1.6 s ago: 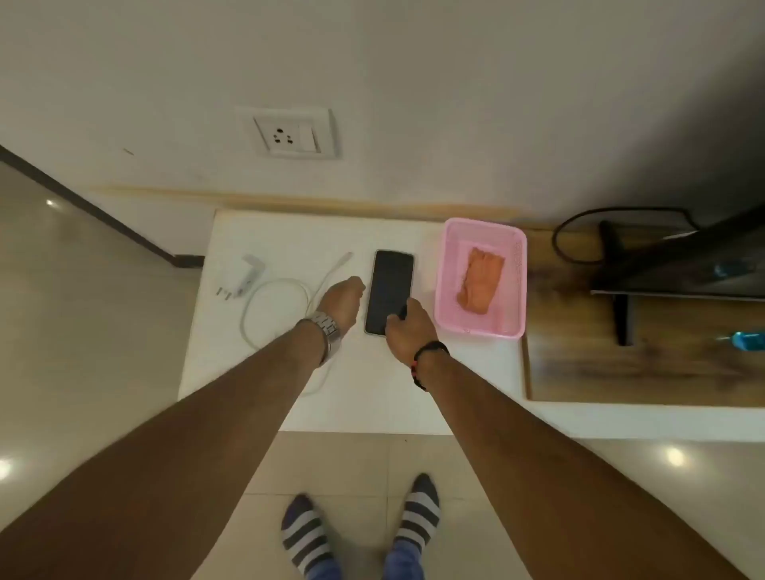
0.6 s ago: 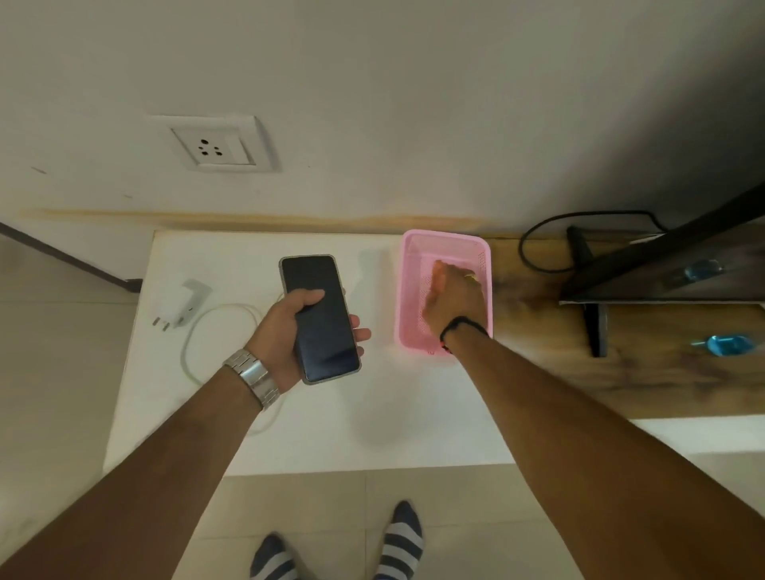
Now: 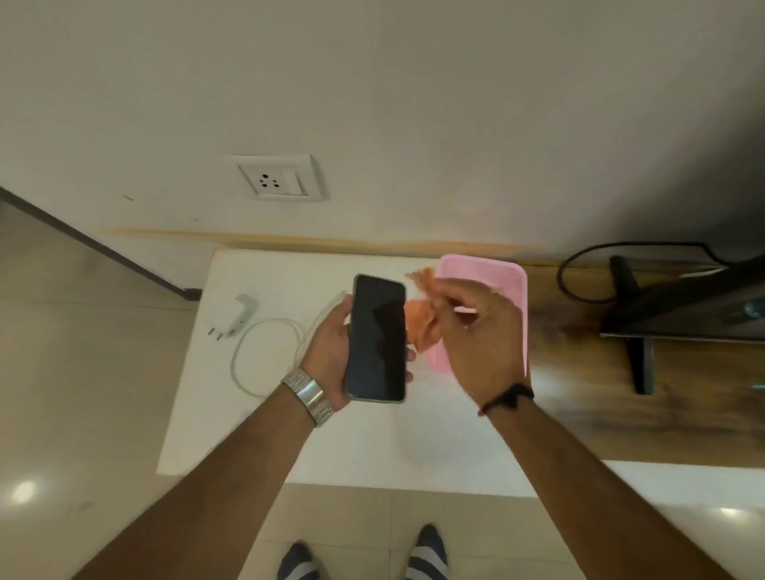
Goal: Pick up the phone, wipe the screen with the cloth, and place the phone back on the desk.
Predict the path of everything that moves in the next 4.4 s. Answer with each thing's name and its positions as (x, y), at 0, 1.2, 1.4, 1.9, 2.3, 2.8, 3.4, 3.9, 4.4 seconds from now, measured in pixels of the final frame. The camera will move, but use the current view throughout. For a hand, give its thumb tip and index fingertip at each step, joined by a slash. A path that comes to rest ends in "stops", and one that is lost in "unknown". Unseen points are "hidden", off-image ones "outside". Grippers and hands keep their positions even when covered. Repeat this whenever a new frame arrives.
black smartphone: (378, 338) (375, 346) (386, 314) (375, 352) (371, 347) (387, 360) (375, 352) (383, 342) (386, 328)
orange cloth: (421, 315) (378, 264) (331, 313) (379, 270) (365, 268) (379, 280) (353, 299) (379, 281) (381, 284)
left hand: (356, 296)/(403, 317) (362, 296)/(406, 307) (350, 301)/(389, 299) (361, 297)/(404, 309) (353, 291)/(403, 305) (365, 297)/(410, 315) (365, 305)/(397, 314) (360, 296)/(409, 311) (364, 285)/(408, 296)
right hand: (441, 302)/(429, 283) (376, 317)/(391, 243) (336, 402)/(344, 313) (393, 315)/(404, 243) (388, 315)/(384, 247) (421, 303)/(385, 272) (395, 316)/(362, 295) (398, 291)/(377, 278) (394, 293)/(378, 285)

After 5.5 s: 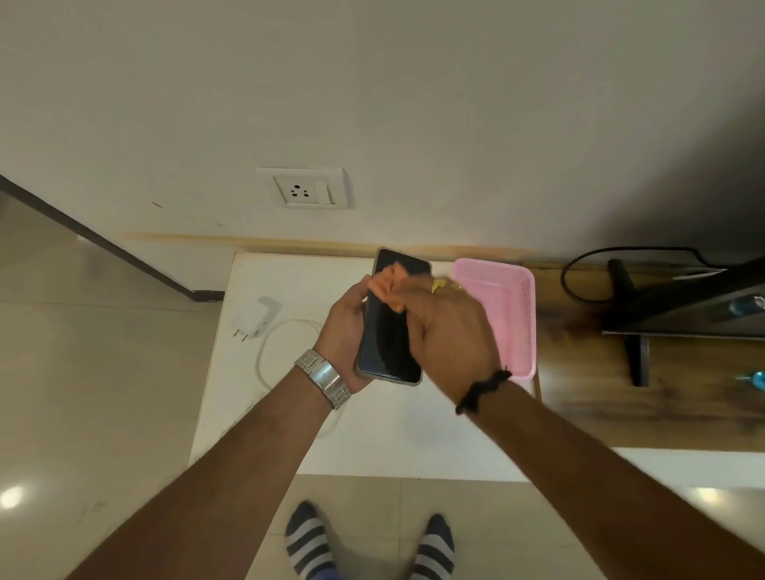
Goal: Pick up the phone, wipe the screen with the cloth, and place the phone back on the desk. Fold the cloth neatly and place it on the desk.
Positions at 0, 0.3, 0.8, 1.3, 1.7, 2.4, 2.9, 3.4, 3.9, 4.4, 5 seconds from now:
black smartphone: (393, 318) (391, 314) (388, 322) (402, 336) (393, 324) (384, 333) (378, 346) stops
orange cloth: (390, 286) (352, 366) (376, 340) (410, 293) (361, 373) (419, 373) (413, 337) (419, 334) (424, 338) (427, 340) (431, 346)
left hand: (379, 281)/(415, 291) (368, 283)/(414, 298) (369, 288)/(414, 301) (385, 295)/(426, 313) (375, 294)/(418, 309) (384, 332)/(380, 332) (424, 300)/(424, 331) (413, 316)/(411, 316) (428, 307)/(429, 305) (430, 319)/(432, 317) (435, 309)/(440, 290)
right hand: (404, 304)/(390, 292) (380, 388)/(358, 378) (399, 355)/(375, 353) (423, 308)/(404, 300) (377, 420)/(360, 393) (433, 367)/(429, 358) (427, 342)/(413, 337) (419, 347)/(417, 345) (421, 361)/(421, 370) (425, 364)/(423, 357) (420, 378)/(422, 355)

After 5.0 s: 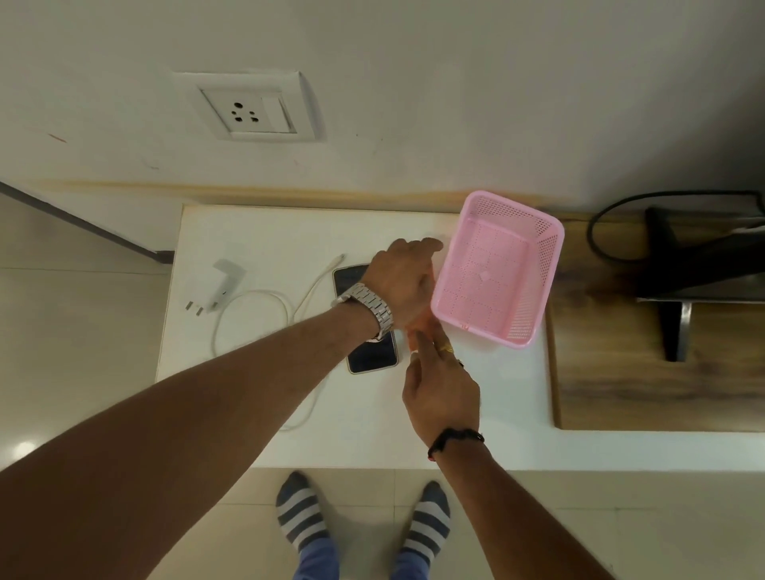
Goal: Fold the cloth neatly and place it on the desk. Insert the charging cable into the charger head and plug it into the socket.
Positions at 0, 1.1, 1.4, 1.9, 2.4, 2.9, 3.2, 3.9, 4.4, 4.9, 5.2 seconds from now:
orange cloth: (427, 318) (402, 300) stops
pink plastic basket: (498, 268) (516, 286) stops
white charger head: (212, 289) (212, 289) (212, 289) (223, 297) (237, 305) (217, 314) (190, 300) (209, 312) (204, 309) (186, 281) (185, 221)
white charging cable: (290, 311) (290, 311) (290, 311) (290, 311) (290, 311) (290, 311) (290, 311) (238, 326) (238, 298) (199, 274) (178, 321)
left hand: (432, 274)/(438, 250) (327, 287)/(332, 283) (307, 276)/(299, 252) (234, 296)/(197, 275) (240, 332)/(214, 294) (199, 298)/(228, 299) (163, 282)/(179, 284) (196, 291)/(216, 293) (191, 287)/(211, 289) (148, 247)/(192, 255) (123, 187)/(153, 208)
right hand: (413, 358)/(416, 329) (373, 367)/(390, 336) (371, 363)/(393, 329) (312, 353)/(328, 332) (238, 293)/(224, 302) (188, 309)/(199, 258) (291, 345)/(294, 347) (239, 339)/(250, 338) (249, 221)/(249, 208) (199, 213)/(197, 232) (187, 258)/(167, 279)

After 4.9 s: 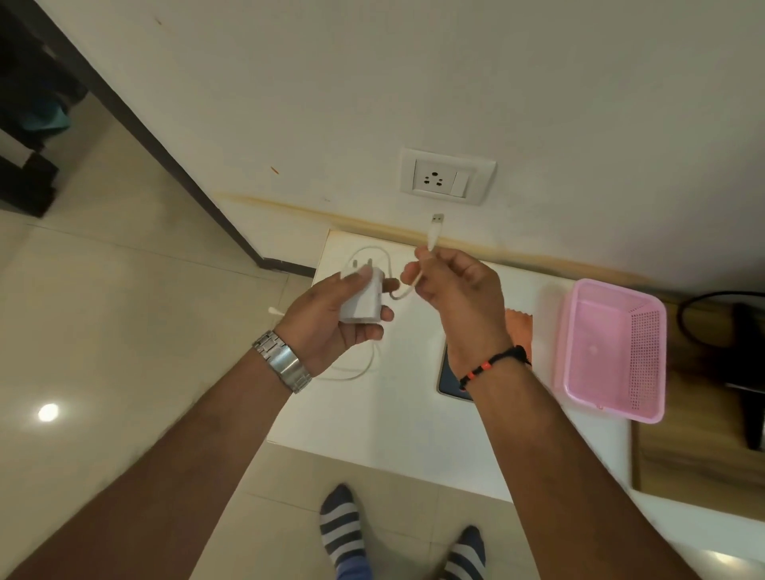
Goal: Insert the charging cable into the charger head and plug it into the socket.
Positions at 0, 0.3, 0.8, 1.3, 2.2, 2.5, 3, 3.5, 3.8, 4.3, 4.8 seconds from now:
white charger head: (361, 295) (370, 250) (396, 247) (385, 248) (396, 235) (400, 236) (415, 247) (429, 225) (430, 209) (430, 200) (430, 198)
white charging cable: (394, 294) (382, 327) (388, 342) (391, 338) (406, 346) (409, 340) (421, 330) (403, 301) (400, 283) (401, 270) (405, 264)
left hand: (371, 269)/(383, 278) (363, 223)/(369, 240) (390, 214)/(394, 237) (400, 208)/(391, 224) (376, 221)/(410, 208) (385, 224)/(414, 208) (417, 245)/(431, 249) (421, 237)/(416, 240) (422, 220)/(414, 224) (422, 210)/(415, 214) (422, 193)/(414, 204)
right hand: (424, 253)/(413, 265) (414, 284)/(394, 296) (428, 271)/(407, 290) (419, 272)/(404, 294) (437, 271)/(410, 291) (435, 269)/(407, 286) (443, 266)/(421, 281) (437, 242)/(435, 241) (436, 227)/(434, 227) (434, 217)/(436, 216) (434, 203)/(434, 210)

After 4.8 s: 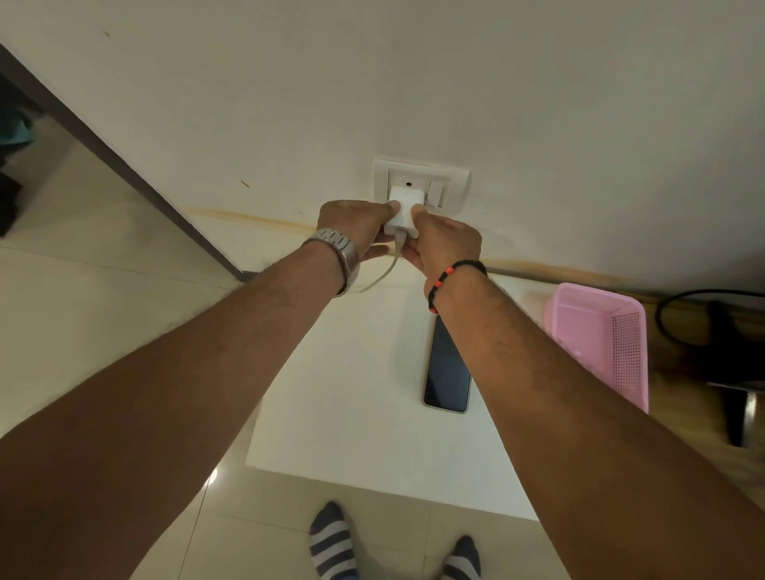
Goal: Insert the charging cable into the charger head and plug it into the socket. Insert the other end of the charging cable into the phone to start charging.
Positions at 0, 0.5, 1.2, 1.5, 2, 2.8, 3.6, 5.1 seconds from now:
black smartphone: (448, 367) (448, 367) (448, 367) (448, 367) (448, 367) (448, 367) (448, 367) (454, 332)
white charging cable: (380, 280) (339, 306) (353, 388) (364, 376) (388, 320) (338, 366) (267, 407) (436, 505)
left hand: (396, 204)/(389, 215) (317, 315)/(321, 317) (348, 325)/(353, 368) (377, 367)/(378, 386) (367, 309)/(386, 347) (308, 349)/(322, 348) (422, 352)/(413, 355) (432, 320)/(429, 328)
right hand: (409, 215)/(409, 221) (398, 312)/(385, 313) (364, 350)/(348, 346) (386, 322)/(363, 329) (403, 344)/(387, 355) (436, 394)/(424, 391) (488, 396)/(468, 409) (453, 363)/(439, 369)

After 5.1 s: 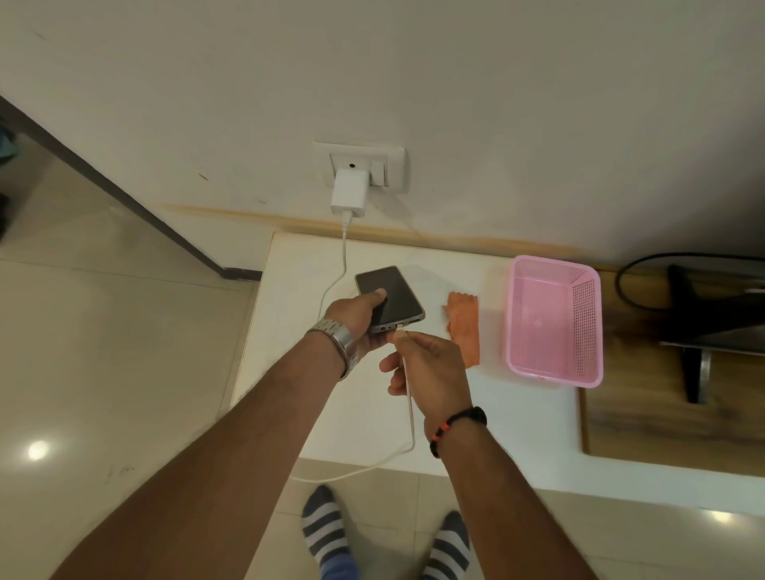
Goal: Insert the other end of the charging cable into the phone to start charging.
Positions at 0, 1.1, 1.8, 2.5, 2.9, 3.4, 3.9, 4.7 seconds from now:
black smartphone: (390, 299) (392, 295) (396, 303) (393, 301) (393, 301) (403, 310) (391, 336) (380, 337)
white charging cable: (382, 462) (381, 465) (381, 480) (390, 459) (388, 458) (381, 470) (365, 476) (365, 476)
left hand: (386, 295)/(384, 304) (386, 290)/(387, 302) (383, 288)/(404, 308) (366, 281)/(413, 298) (367, 280)/(414, 296) (382, 285)/(412, 303) (369, 337)/(373, 332) (361, 335)/(361, 330)
right hand: (398, 331)/(384, 337) (398, 346)/(385, 346) (422, 325)/(415, 329) (390, 356)/(381, 367) (389, 357)/(380, 365) (428, 333)/(419, 333) (410, 355)/(412, 353) (401, 351)/(406, 349)

